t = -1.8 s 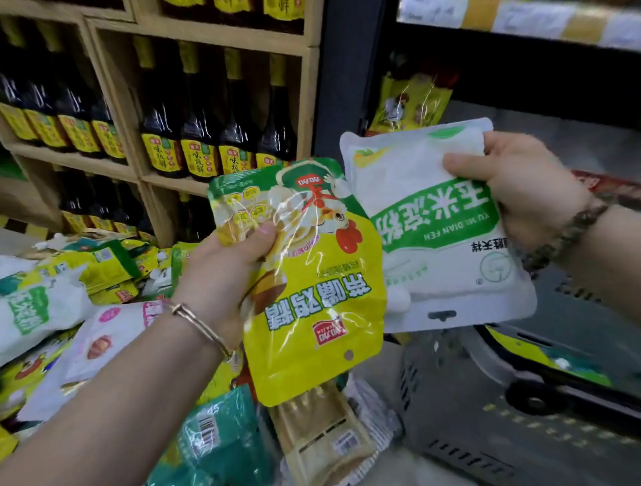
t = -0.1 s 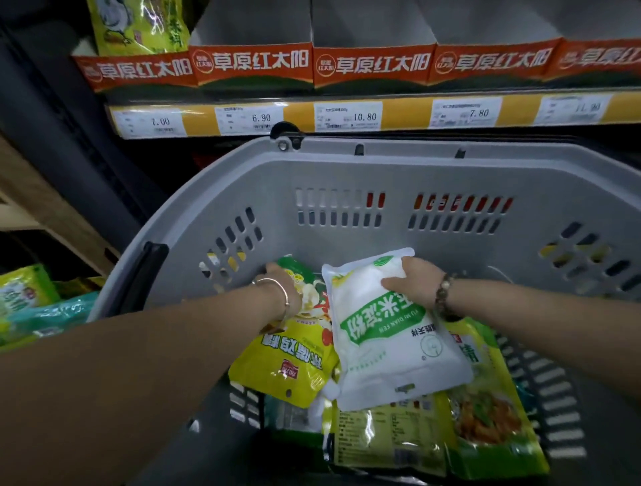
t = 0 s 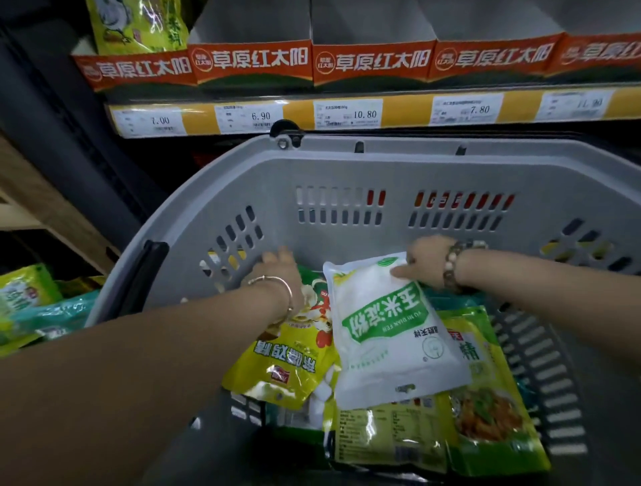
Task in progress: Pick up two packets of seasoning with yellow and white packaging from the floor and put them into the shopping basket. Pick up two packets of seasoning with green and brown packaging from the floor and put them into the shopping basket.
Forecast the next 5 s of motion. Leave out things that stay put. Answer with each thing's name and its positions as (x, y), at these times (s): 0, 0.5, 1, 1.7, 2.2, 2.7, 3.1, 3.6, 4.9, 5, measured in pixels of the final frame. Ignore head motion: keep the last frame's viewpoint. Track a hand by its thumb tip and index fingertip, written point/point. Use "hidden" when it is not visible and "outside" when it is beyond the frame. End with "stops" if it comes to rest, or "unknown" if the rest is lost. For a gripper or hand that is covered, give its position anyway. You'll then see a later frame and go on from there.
yellow and green chicken seasoning pouch: (288, 341) (307, 349) (303, 358) (263, 357) hidden hidden hidden hidden hidden hidden
white and green corn starch bag: (393, 326) (388, 339) (373, 336) (364, 337) stops
tan brown spouted pouch: (143, 484) (143, 484) (143, 484) (143, 484) (143, 484) (143, 484) (143, 484) (143, 484) (162, 473) (174, 463)
left hand: (300, 296)/(280, 250) (294, 359)/(312, 289) (293, 335)/(308, 297) (298, 258)/(303, 196) outside outside outside outside outside outside
right hand: (386, 266)/(414, 271) (356, 353)/(356, 287) (337, 345)/(344, 287) (317, 258)/(322, 206) outside outside outside outside (130, 448)/(169, 408) (133, 469)/(184, 412)

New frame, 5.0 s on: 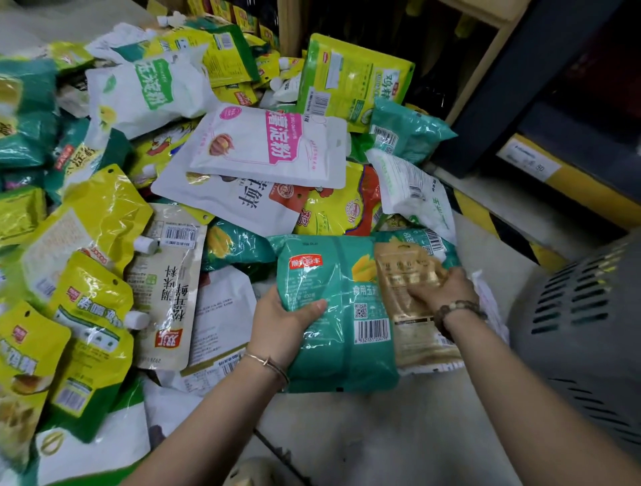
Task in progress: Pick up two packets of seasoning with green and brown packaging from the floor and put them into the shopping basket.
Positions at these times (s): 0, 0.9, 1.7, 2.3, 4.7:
teal corn starch bag: (333, 311) (352, 267) (423, 90) hidden outside
tan brown spouted pouch: (419, 304) (460, 277) outside hidden outside
left hand: (327, 304)/(319, 288) (339, 254)/(346, 244) (369, 88)/(412, 58) unknown
right hand: (403, 286)/(443, 274) (450, 251)/(488, 245) outside unknown

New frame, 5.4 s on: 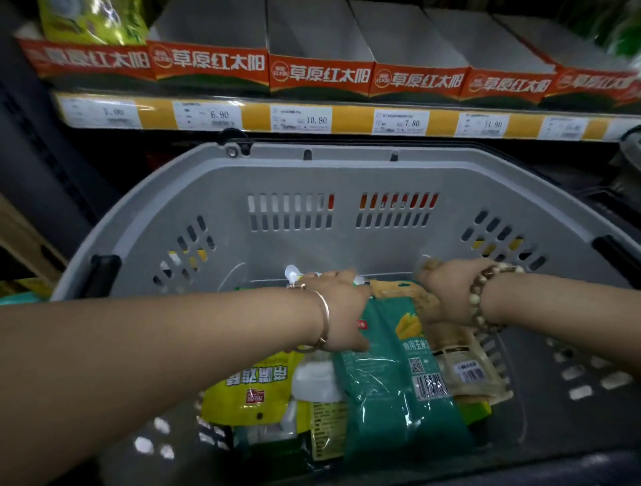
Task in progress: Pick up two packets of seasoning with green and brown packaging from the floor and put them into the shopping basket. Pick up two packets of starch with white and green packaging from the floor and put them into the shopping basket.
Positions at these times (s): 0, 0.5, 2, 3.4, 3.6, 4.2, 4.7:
white and pink sweet potato starch bag: (162, 463) (162, 463) (157, 485) outside outside outside outside
teal corn starch bag: (71, 453) (71, 453) (71, 453) (71, 453) (71, 453) (98, 436) (117, 426)
left hand: (374, 338)/(371, 286) outside/(49, 169) outside outside outside outside outside
right hand: (413, 314)/(415, 283) (112, 259)/(98, 150) outside/(107, 467) outside outside (95, 455)/(111, 468) (114, 431)/(112, 436)

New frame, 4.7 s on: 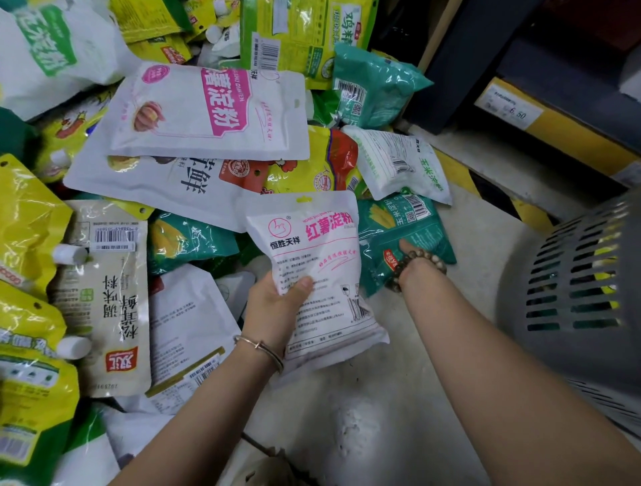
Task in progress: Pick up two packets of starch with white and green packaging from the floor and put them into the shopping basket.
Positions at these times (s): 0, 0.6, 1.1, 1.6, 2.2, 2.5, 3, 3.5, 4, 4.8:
white and pink sweet potato starch bag: (316, 281) (316, 277) (290, 188) hidden outside outside outside (637, 279) (594, 263) hidden
teal corn starch bag: (401, 238) (439, 279) (514, 215) hidden hidden outside outside outside outside hidden
left hand: (307, 276)/(310, 262) (298, 263)/(314, 269) (256, 155)/(280, 153) unknown
right hand: (396, 240)/(396, 244) (471, 245)/(461, 255) (517, 163)/(540, 147) unknown

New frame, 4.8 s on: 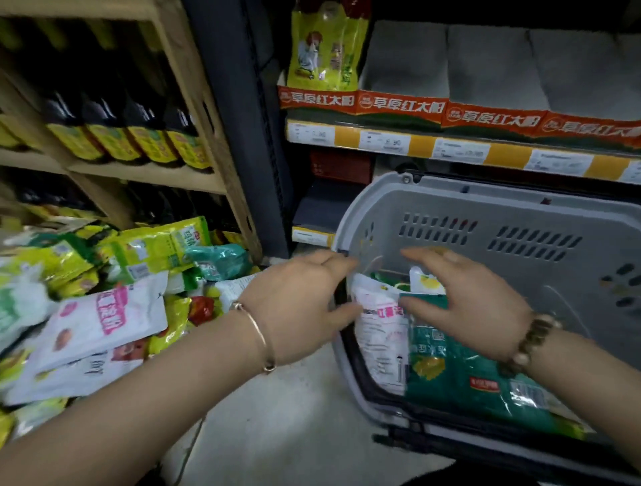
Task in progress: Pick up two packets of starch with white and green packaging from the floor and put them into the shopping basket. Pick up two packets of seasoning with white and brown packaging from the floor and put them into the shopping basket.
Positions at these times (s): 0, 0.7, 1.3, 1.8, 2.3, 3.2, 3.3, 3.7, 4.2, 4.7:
white spouted pouch with red label: outside outside (106, 485) (150, 463) outside outside outside outside (83, 400) (231, 273)
beige spouted seasoning pouch: outside outside outside outside outside (38, 477) (42, 477) (92, 445) (99, 397) (291, 295)
left hand: (370, 298)/(369, 247) (29, 431)/(28, 394) outside/(54, 482) outside outside outside outside outside (26, 409)/(11, 399) (188, 274)/(187, 260)
right hand: (392, 296)/(390, 242) (108, 397)/(115, 357) (101, 477)/(138, 448) (162, 452)/(164, 434) (95, 474)/(99, 467) (77, 462)/(79, 457) (101, 447)/(94, 441) (166, 396)/(160, 392) (214, 333)/(206, 324) (377, 273)/(378, 225)

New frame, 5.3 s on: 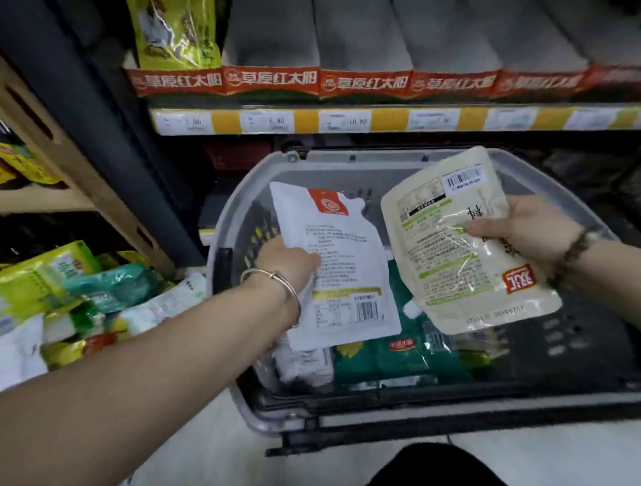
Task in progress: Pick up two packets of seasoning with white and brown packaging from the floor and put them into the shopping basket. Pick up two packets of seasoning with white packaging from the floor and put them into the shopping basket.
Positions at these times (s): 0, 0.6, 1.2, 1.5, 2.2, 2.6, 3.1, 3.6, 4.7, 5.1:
white spouted pouch with red label: (335, 266) (368, 292) (371, 291) (371, 295) (371, 294) (380, 295) (380, 295) hidden hidden hidden
beige spouted seasoning pouch: (463, 240) (461, 270) (460, 274) (452, 281) (453, 289) (471, 307) (471, 307) hidden hidden hidden
left hand: (316, 255)/(313, 238) (356, 275)/(344, 266) (412, 273)/(390, 248) (412, 280)/(392, 251) (410, 284)/(390, 255) (360, 246)/(352, 219) (28, 320)/(20, 266) outside outside outside
right hand: (461, 230)/(455, 222) (459, 260)/(462, 257) (428, 259)/(426, 235) (421, 268)/(416, 247) (417, 275)/(414, 258) (384, 239)/(373, 218) (82, 298)/(58, 253) outside outside/(79, 462) outside

